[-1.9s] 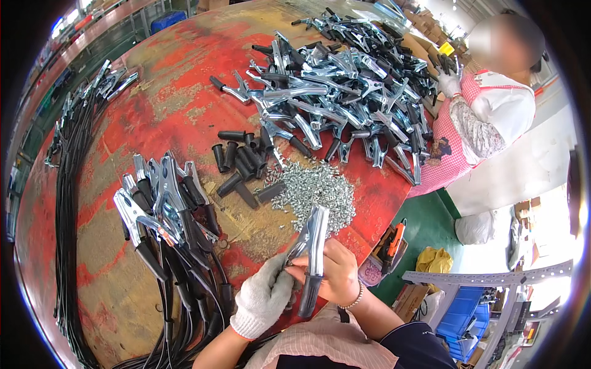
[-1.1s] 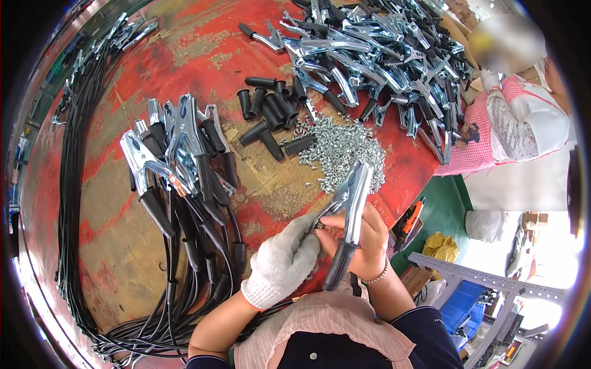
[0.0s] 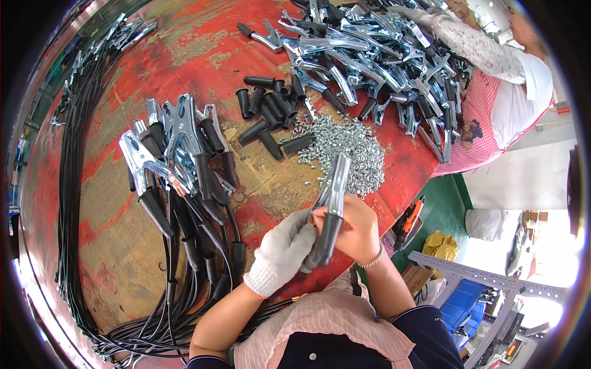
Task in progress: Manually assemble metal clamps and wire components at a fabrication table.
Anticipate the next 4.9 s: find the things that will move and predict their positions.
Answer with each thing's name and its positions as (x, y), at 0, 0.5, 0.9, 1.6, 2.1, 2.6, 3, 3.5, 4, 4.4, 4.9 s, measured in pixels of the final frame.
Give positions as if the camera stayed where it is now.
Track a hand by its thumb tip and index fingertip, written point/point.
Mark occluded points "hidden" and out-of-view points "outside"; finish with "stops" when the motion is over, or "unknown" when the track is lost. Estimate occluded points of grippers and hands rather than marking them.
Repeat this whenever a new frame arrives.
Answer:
metal clamp with one black grip: (333, 203) (321, 202) (333, 207) (348, 209) (348, 211) (347, 210) (348, 211) (348, 211) (335, 214) (315, 203) (315, 220)
left hand: (310, 228)/(315, 219) (303, 221)/(308, 216) (307, 230)/(310, 217) (314, 235)/(315, 219) (313, 235)/(315, 218) (312, 236)/(313, 219) (312, 236)/(314, 220) (313, 236)/(314, 219) (309, 234)/(315, 221) (300, 224)/(305, 221) (296, 237)/(288, 201)
right hand: (318, 222)/(321, 212) (356, 223)/(357, 218) (353, 226)/(356, 219) (322, 228)/(325, 217) (321, 228)/(325, 217) (321, 229)/(325, 218) (321, 229)/(324, 218) (323, 229)/(324, 218) (323, 234)/(327, 221) (311, 224)/(317, 213) (331, 205)/(292, 203)

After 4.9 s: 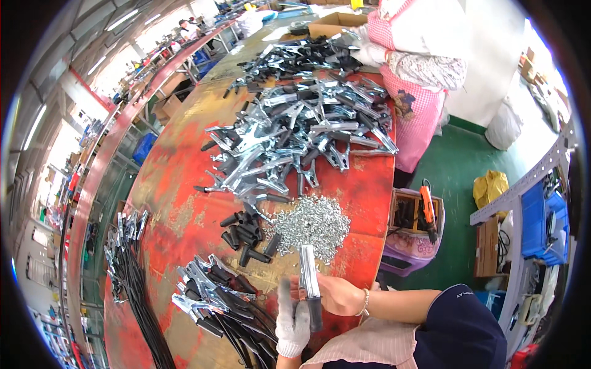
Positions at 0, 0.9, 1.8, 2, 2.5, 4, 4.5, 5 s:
metal clamp with one black grip: (310, 284) (275, 277) (322, 274) (330, 276) (331, 278) (311, 271) stops
black cable with copper lug: hidden (290, 290) (312, 290) (317, 293) (317, 293) (308, 291) stops
left hand: (302, 302)/(286, 283) (291, 294)/(295, 292) (313, 298)/(317, 288) (318, 301)/(320, 292) (318, 301)/(319, 292) (311, 297)/(310, 284) stops
right hand: (312, 269)/(290, 283) (424, 224)/(421, 224) (330, 273)/(329, 268) (323, 279)/(314, 275) (329, 273)/(321, 276) (315, 287)/(305, 285) stops

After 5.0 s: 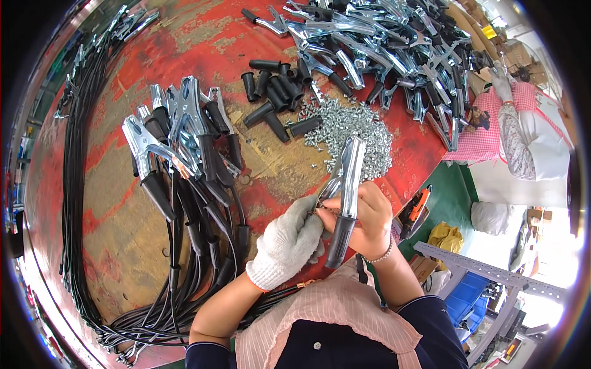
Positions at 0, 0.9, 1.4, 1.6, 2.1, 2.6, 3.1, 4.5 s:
metal clamp with one black grip: (348, 192) (346, 192) (341, 201) (339, 200) (159, 144) stops
metal clamp with one black grip: hidden hidden hidden hidden (358, 52) (382, 110) (341, 227) (330, 243)
black cable with copper lug: (316, 210) (318, 210) (311, 213) (309, 211) (188, 184) (184, 179) (180, 174) (180, 174)
left hand: (316, 220)/(317, 205) (314, 220)/(317, 202) (310, 221)/(314, 205) (309, 219)/(310, 202) (183, 199)/(149, 172) (229, 236)/(211, 219) (266, 248)/(236, 219) (288, 276)/(277, 264)
right hand: (328, 211)/(330, 203) (324, 222)/(329, 207) (327, 226)/(330, 212) (328, 227)/(329, 212) (371, 68)/(366, 50) (400, 132)/(409, 109) (362, 238)/(366, 219) (342, 269)/(341, 223)

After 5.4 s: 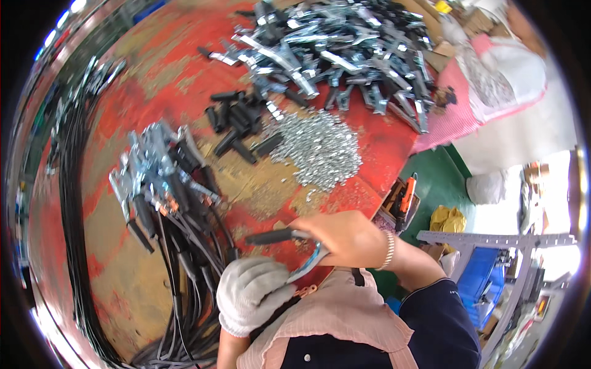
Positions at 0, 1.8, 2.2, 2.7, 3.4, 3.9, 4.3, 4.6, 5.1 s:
metal clamp with one black grip: (305, 247) (398, 223) (371, 300) hidden hidden hidden hidden hidden hidden
metal clamp with one black grip: hidden hidden hidden hidden hidden (261, 47) (398, 141) (380, 187) (341, 207)
left hand: (289, 288)/(282, 279) (295, 262)/(293, 222) (318, 257)/(315, 211) (362, 252)/(384, 216) (255, 285)/(241, 263) (229, 293)/(217, 277) (274, 317)/(267, 314) (285, 304)/(281, 300) (279, 305)/(271, 302)
right hand: (312, 259)/(294, 223) (386, 222)/(387, 228) (364, 299)/(367, 302) (455, 307)/(449, 307) (366, 166)/(360, 153) (272, 66)/(277, 53) (396, 159)/(393, 138) (382, 211)/(371, 191) (362, 210)/(335, 213)

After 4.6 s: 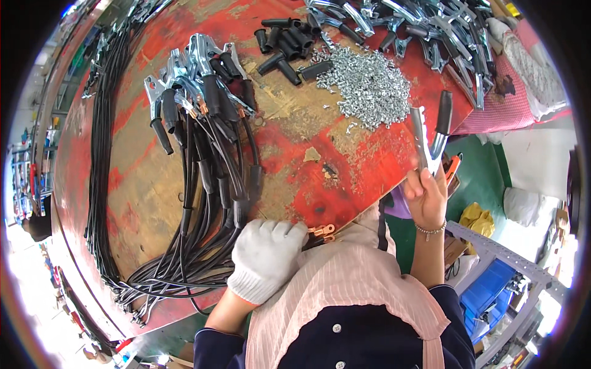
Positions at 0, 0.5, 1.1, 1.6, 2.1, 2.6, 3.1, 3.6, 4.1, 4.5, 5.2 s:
metal clamp with one black grip: (431, 143) (387, 151) (381, 143) (420, 152) (381, 168) (377, 178) (380, 180) (337, 149) (358, 164) (354, 165) (359, 149)
black cable with copper lug: (320, 231) (320, 231) (301, 218) (314, 159) (329, 178) (335, 180) (338, 181) (319, 155) (327, 164) (325, 167) (321, 159)
left hand: (299, 242)/(296, 236) (292, 243)/(286, 237) (285, 231)/(280, 223) (310, 173)/(307, 168) (326, 184)/(326, 190) (325, 189)/(325, 191) (327, 189)/(326, 192) (310, 165)/(321, 162) (320, 175)/(325, 169) (320, 176)/(326, 173) (314, 169)/(320, 147)
right hand: (428, 169)/(421, 145) (407, 161)/(379, 155) (402, 153)/(368, 146) (432, 175)/(430, 145) (393, 167)/(395, 145) (387, 181)/(389, 147) (397, 182)/(390, 154) (368, 140)/(365, 126) (349, 149)/(340, 137) (342, 157)/(335, 153) (371, 149)/(369, 144)

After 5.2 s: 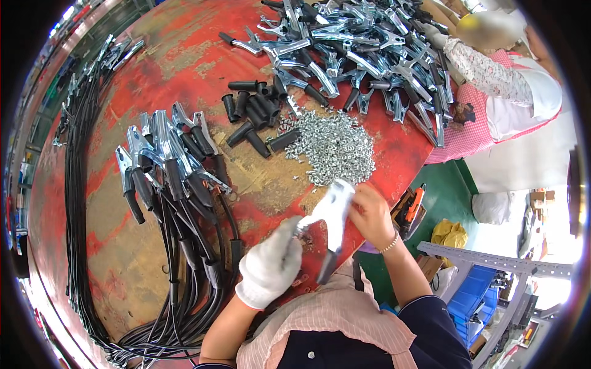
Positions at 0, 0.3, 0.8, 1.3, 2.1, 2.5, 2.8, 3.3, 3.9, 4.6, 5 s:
metal clamp with one black grip: (331, 218) (280, 202) (298, 201) (308, 198) (308, 200) (307, 202) (310, 200) (311, 199) (314, 200) (301, 206) (290, 200)
black cable with copper lug: (297, 232) (270, 218) (280, 221) (284, 225) (283, 224) (282, 225) (285, 222) (285, 223) (288, 222) hidden hidden
left hand: (292, 241)/(295, 220) (268, 227)/(273, 215) (278, 231)/(281, 214) (284, 232)/(286, 216) (283, 233)/(286, 217) (283, 234)/(287, 218) (286, 235)/(287, 218) (286, 235)/(287, 218) (287, 235)/(288, 218) (280, 230)/(285, 217) (277, 228)/(284, 220)
right hand: (341, 210)/(338, 205) (335, 197)/(339, 192) (332, 196)/(334, 190) (293, 223)/(288, 214) (293, 225)/(291, 216) (292, 225)/(289, 216) (291, 226)/(290, 215) (291, 226)/(289, 215) (293, 225)/(292, 215) (288, 225)/(292, 218) (280, 225)/(282, 214)

